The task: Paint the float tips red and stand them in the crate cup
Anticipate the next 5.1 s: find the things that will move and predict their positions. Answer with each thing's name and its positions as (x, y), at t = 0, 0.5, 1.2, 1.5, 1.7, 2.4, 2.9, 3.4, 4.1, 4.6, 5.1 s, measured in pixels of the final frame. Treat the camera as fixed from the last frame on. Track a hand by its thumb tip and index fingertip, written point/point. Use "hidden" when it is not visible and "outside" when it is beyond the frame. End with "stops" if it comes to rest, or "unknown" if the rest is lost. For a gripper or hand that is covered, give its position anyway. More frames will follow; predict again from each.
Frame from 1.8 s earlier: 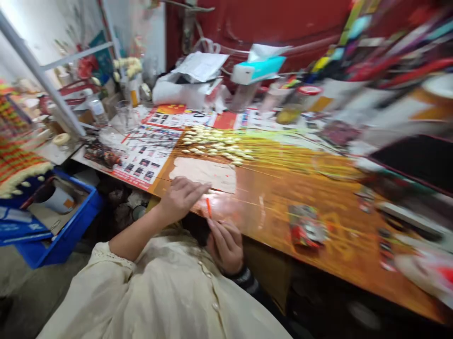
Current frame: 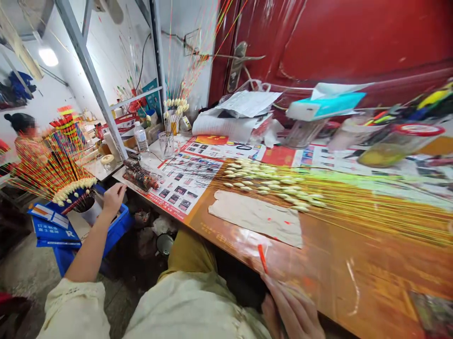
paintbrush with red-orange bristles: (267, 275) (272, 273) (275, 276) (310, 291) (355, 280) (388, 289) (379, 301) (364, 296) (361, 289) (378, 275) (370, 290)
thin fishing float with cream body: hidden hidden (157, 119) (246, 202) (251, 219) (242, 223) (255, 232) (249, 230) (243, 224) (260, 218) (251, 227)
left hand: (124, 187)/(125, 188) (158, 116)/(158, 120) (156, 119)/(157, 115) (214, 196)/(221, 192) (221, 211)/(231, 208) (208, 209)/(220, 206) (181, 198)/(188, 197) (178, 197)/(185, 195) (174, 194)/(183, 189) (251, 229)/(266, 222) (251, 229)/(259, 224)
right hand: (264, 295)/(268, 283) (273, 294)/(276, 279) (278, 299)/(278, 283) (310, 316)/(311, 299) (340, 303)/(354, 284) (363, 306)/(390, 285) (352, 304)/(382, 289) (339, 299)/(365, 284) (341, 298)/(363, 279) (350, 291)/(382, 271) (344, 305)/(371, 288)

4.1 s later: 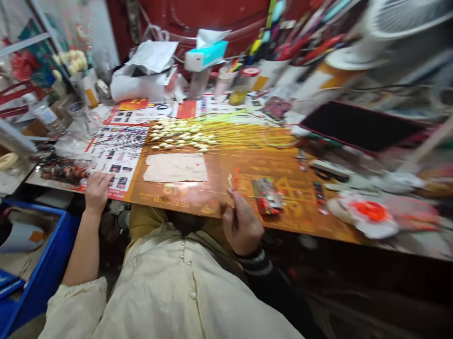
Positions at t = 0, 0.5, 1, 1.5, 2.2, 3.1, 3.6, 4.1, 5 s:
paintbrush with red-orange bristles: (234, 200) (240, 187) (238, 198) (194, 209) (186, 206) stops
thin fishing float with cream body: (170, 186) (180, 176) (176, 185) (175, 187) (172, 185) stops
left hand: (109, 182)/(117, 174) (177, 186)/(184, 177) (176, 187)/(181, 181) stops
right hand: (228, 209)/(234, 194) (231, 203)/(241, 185) (230, 213)/(237, 198) (196, 223)/(194, 211) (188, 220)/(184, 208) stops

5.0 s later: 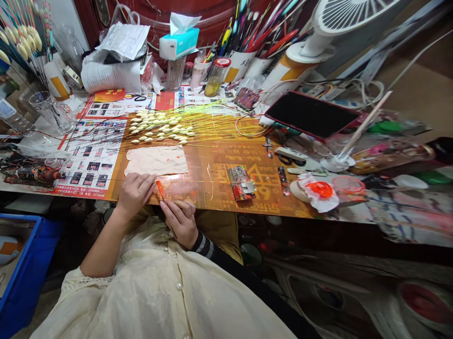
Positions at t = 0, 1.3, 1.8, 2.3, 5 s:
paintbrush with red-orange bristles: (163, 201) (169, 204) (176, 206) (177, 211) hidden
thin fishing float with cream body: (150, 182) (151, 181) (154, 177) (113, 183) hidden
left hand: (152, 186)/(157, 175) (152, 184)/(156, 174) (158, 183)/(161, 169) (118, 187)/(119, 176) (19, 249)/(24, 253)
right hand: (168, 214)/(161, 203) (173, 219)/(168, 208) (180, 221)/(178, 211) (181, 224)/(181, 216) unknown

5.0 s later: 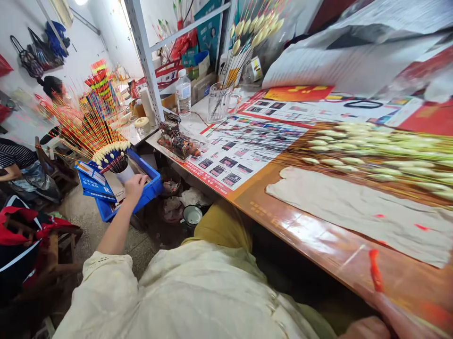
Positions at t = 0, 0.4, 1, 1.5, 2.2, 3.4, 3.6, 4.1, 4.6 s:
thin fishing float with cream body: hidden hidden (338, 141) (324, 153) (307, 164) (336, 219) (333, 218) (340, 208) (375, 201)
left hand: (146, 175)/(146, 180) (293, 171)/(294, 169) (316, 144)/(308, 147) (269, 153)/(268, 154) (246, 161)/(255, 163) (231, 168)/(244, 168) (231, 169)/(243, 169) (225, 164)/(240, 161) outside

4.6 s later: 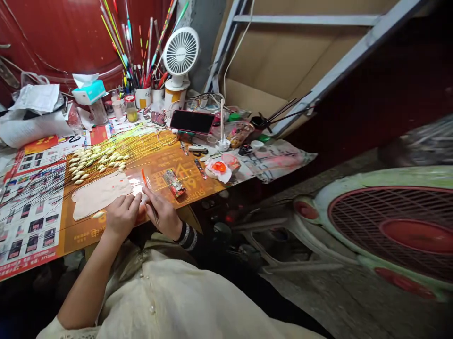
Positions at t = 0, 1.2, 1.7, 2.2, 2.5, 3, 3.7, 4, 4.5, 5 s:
paintbrush with red-orange bristles: (149, 189) (248, 164) (261, 169) (258, 170) (232, 190) (201, 195) (195, 196) (198, 195) (203, 195) (184, 201)
thin fishing float with cream body: (98, 215) (103, 210) stops
left hand: (139, 204)/(143, 193) (143, 198)/(144, 190) (142, 197)/(144, 189) (149, 195)/(152, 186) (151, 195)/(155, 187) (149, 195)/(152, 188) stops
right hand: (148, 207)/(145, 188) (240, 161)/(231, 163) (257, 164)/(246, 167) (264, 168)/(248, 167) (233, 193)/(226, 183) (198, 204)/(200, 193) (193, 207)/(194, 196) (197, 205)/(196, 194) (201, 206)/(201, 195) (184, 214)/(184, 202)

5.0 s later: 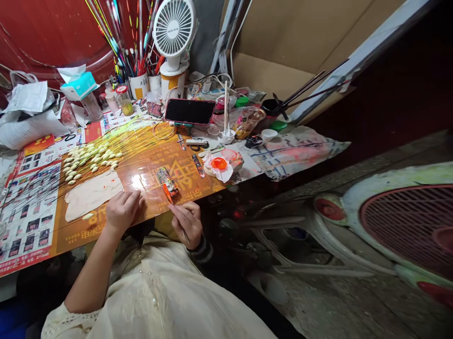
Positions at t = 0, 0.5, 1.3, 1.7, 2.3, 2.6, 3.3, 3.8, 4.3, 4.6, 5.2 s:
paintbrush with red-orange bristles: (173, 204) (171, 204) (173, 207) (164, 209) (164, 209) (164, 210) (154, 215) (152, 215) (154, 215) (146, 221) (145, 219)
left hand: (140, 199)/(141, 193) (140, 199)/(141, 193) (140, 198)/(141, 194) (141, 200)/(141, 194) (140, 200)/(141, 194) (140, 201)/(141, 195) (116, 211)/(119, 206) stops
right hand: (174, 217)/(171, 206) (172, 217)/(168, 206) (173, 219)/(170, 207) (167, 221)/(161, 210) (166, 221)/(160, 210) (168, 222)/(162, 212) (159, 226)/(151, 217) (158, 227)/(150, 217) (159, 228)/(152, 218) (153, 233)/(143, 225) (151, 232)/(142, 222)

